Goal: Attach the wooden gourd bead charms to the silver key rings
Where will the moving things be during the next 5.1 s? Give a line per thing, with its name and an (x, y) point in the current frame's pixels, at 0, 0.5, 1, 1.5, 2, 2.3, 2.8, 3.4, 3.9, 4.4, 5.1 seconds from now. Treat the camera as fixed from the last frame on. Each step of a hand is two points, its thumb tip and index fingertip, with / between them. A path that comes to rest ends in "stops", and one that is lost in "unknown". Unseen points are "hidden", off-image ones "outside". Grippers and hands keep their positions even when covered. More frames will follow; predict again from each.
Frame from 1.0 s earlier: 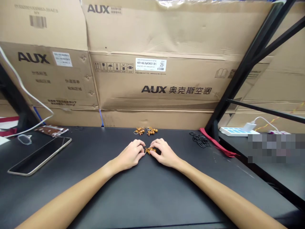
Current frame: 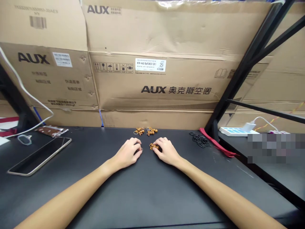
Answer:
wooden gourd bead charm: (154, 146) (157, 141) (157, 141) hidden hidden hidden hidden hidden hidden hidden hidden
wooden gourd bead charm: (141, 132) (141, 132) (142, 136) (150, 148) (150, 150) (150, 151) (150, 151) (151, 150) (151, 150) (153, 144) (156, 142)
silver key ring: (135, 132) (135, 132) (141, 141) (148, 152) (147, 152) (147, 151) (147, 151) (147, 151) (147, 151) (147, 151) hidden
left hand: (141, 151)/(140, 153) (134, 141)/(135, 139) (140, 145)/(141, 142) (146, 152)/(148, 155) (147, 154)/(147, 154) (147, 151)/(147, 155) (147, 152)/(146, 155) (147, 152)/(146, 155) (147, 153)/(147, 155) (147, 152)/(146, 155) (137, 145)/(133, 147)
right hand: (154, 148)/(153, 147) (159, 142)/(157, 141) (158, 142)/(156, 140) (152, 150)/(152, 150) (152, 151)/(152, 153) (152, 150)/(152, 152) (151, 149)/(151, 152) (153, 148)/(153, 150) (153, 148)/(153, 151) (154, 145)/(155, 149) (157, 144)/(156, 145)

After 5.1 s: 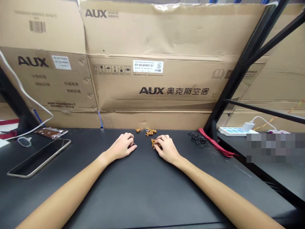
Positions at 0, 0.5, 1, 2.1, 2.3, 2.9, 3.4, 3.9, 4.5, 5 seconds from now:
wooden gourd bead charm: (139, 130) (144, 137) (151, 145) (152, 152) (153, 153) (149, 153) (147, 154) (148, 153) (148, 153) (146, 155)
silver key ring: hidden hidden hidden (151, 149) (151, 150) (145, 154) stops
left hand: (136, 146)/(131, 148) (143, 135)/(142, 132) (149, 149)/(148, 150) (140, 153)/(138, 150) (141, 154)/(140, 151) (144, 156)/(146, 156) (146, 157)/(144, 158) stops
right hand: (156, 145)/(154, 145) (154, 144)/(152, 141) (155, 143)/(155, 142) (152, 153)/(150, 149) (154, 154)/(153, 149) (151, 152)/(151, 152) (149, 152)/(149, 153) (151, 152)/(150, 152) (150, 152)/(149, 153) (148, 154)/(148, 154)

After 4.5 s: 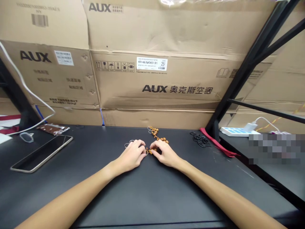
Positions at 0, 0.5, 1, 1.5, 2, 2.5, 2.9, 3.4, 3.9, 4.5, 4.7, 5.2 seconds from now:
wooden gourd bead charm: (151, 151) (149, 153) (148, 154) (148, 155) (148, 154) (153, 145) (158, 142) (158, 140) hidden hidden hidden hidden
wooden gourd bead charm: (155, 134) (155, 134) (155, 134) (155, 134) (155, 134) (155, 134) (155, 134) (155, 134) (150, 144) (152, 151) stops
silver key ring: (146, 152) (146, 153) (146, 152) (145, 152) (145, 152) (142, 151) (139, 149) (137, 147) (134, 145) (134, 145) (134, 145) hidden
silver key ring: (150, 132) (150, 132) (150, 132) (150, 132) (150, 132) (150, 132) (150, 132) (150, 140) (149, 150) (147, 155) stops
left hand: (146, 153)/(144, 156) (146, 154)/(144, 156) (146, 154)/(144, 155) (146, 153)/(144, 155) (146, 153)/(145, 155) (142, 151)/(141, 154) (135, 146)/(137, 146) (151, 139)/(154, 135) (146, 154)/(151, 152) (145, 156)/(149, 156) stops
right hand: (152, 150)/(151, 151) (151, 152)/(150, 152) (150, 152)/(149, 152) (150, 152)/(149, 152) (149, 152)/(148, 152) (156, 145)/(155, 146) (161, 143)/(159, 143) (161, 143)/(159, 143) (154, 147)/(151, 142) (152, 155)/(150, 154) (152, 153)/(152, 155) (152, 151)/(152, 154)

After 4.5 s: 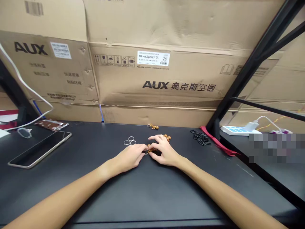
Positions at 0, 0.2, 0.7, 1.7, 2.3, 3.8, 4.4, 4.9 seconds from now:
wooden gourd bead charm: (152, 149) (154, 150) (154, 149) (151, 149) (152, 149) (151, 150) (154, 145) (158, 140)
silver key ring: (146, 152) (146, 152) (147, 151) (147, 150) (146, 150) (146, 151) (140, 146) hidden
left hand: (145, 154)/(148, 153) (145, 154)/(147, 153) (146, 152)/(147, 155) (147, 153)/(146, 155) (147, 154)/(146, 156) (146, 152)/(145, 156) (139, 147)/(138, 150) (138, 146)/(139, 145)
right hand: (152, 153)/(149, 151) (151, 150)/(151, 152) (151, 148)/(151, 151) (151, 148)/(151, 152) (149, 150)/(150, 153) (148, 152)/(149, 155) (154, 145)/(153, 146) (157, 143)/(154, 144)

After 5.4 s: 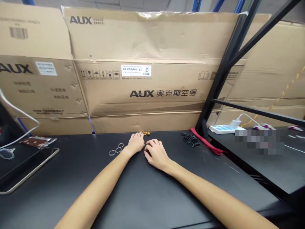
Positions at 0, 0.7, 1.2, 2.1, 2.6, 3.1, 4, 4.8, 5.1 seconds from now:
wooden gourd bead charm: (146, 134) (139, 156) (143, 157) (144, 157) (146, 158) (143, 158) stops
left hand: (143, 139)/(144, 135) (135, 165)/(139, 161) (134, 163)/(138, 162) (133, 162)/(139, 163) (134, 162)/(139, 162) (135, 162)/(136, 165) stops
right hand: (145, 151)/(146, 152) (142, 156)/(139, 152) (142, 157)/(142, 159) stops

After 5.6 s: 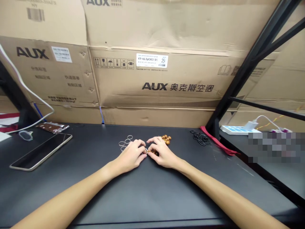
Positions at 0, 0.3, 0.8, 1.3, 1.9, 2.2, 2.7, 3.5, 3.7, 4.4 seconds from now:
wooden gourd bead charm: (154, 152) (154, 151) (154, 148) (158, 147) (161, 144) (161, 144) (164, 144) (171, 144) stops
silver key ring: (146, 151) (147, 152) (145, 152) (140, 151) (136, 140) (132, 143) (130, 141) (127, 138) stops
left hand: (146, 154)/(147, 156) (146, 153)/(146, 155) (146, 153)/(145, 156) (144, 153)/(138, 155) (138, 145)/(136, 142) (137, 144)/(138, 139) (129, 139)/(132, 135) (145, 154)/(145, 145) stops
right hand: (149, 153)/(150, 154) (150, 150)/(151, 152) (152, 148)/(152, 150) (152, 149)/(153, 146) (155, 145)/(156, 142) (157, 145)/(155, 138) (162, 140)/(157, 137) (150, 152)/(147, 143) stops

